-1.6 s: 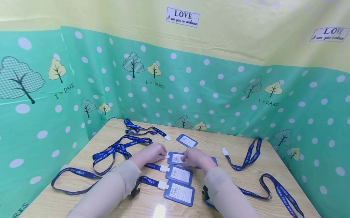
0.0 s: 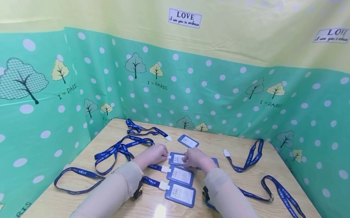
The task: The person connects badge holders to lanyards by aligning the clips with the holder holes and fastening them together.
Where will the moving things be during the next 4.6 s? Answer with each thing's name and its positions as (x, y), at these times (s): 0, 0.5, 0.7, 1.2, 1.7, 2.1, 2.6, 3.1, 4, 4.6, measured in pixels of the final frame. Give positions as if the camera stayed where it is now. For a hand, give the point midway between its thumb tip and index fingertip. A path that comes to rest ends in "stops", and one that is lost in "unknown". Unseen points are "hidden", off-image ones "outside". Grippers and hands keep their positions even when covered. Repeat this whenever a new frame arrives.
left hand: (166, 160) (166, 160) (166, 160) (166, 160) (166, 161) (166, 160) (166, 161) (167, 160) (171, 143) (172, 129)
right hand: (181, 165) (180, 165) (180, 165) (180, 165) (179, 165) (180, 165) (180, 166) (180, 166) (189, 147) (193, 127)

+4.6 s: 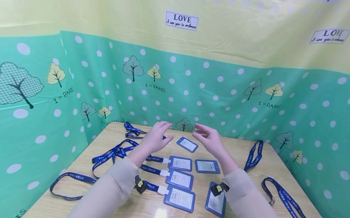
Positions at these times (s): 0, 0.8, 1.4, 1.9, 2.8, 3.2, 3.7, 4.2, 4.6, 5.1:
blue lanyard with white clip: (139, 132) (139, 132) (139, 132) (141, 132) (141, 132) (140, 134) (137, 137) (135, 140) stops
left hand: (170, 131) (170, 124) (169, 131) (166, 142) (164, 148) (164, 149) (165, 152) stops
right hand: (192, 130) (193, 122) (190, 131) (186, 138) (184, 142) (184, 142) (181, 145) stops

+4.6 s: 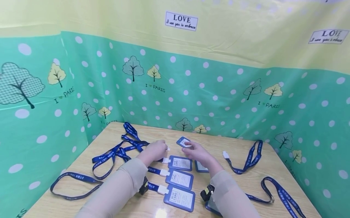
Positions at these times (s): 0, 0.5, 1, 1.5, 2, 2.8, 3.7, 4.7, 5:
right hand: (181, 147) (181, 147) (181, 147) (181, 146) (184, 139) (191, 131) (187, 144) (187, 153) (188, 154)

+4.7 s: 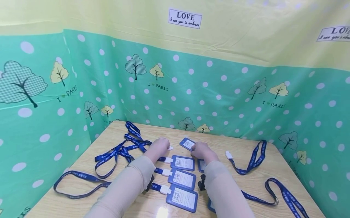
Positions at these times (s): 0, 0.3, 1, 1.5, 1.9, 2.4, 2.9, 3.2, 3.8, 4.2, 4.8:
blue badge holder: (190, 145) (190, 147) (189, 148) (188, 149) (187, 150) stops

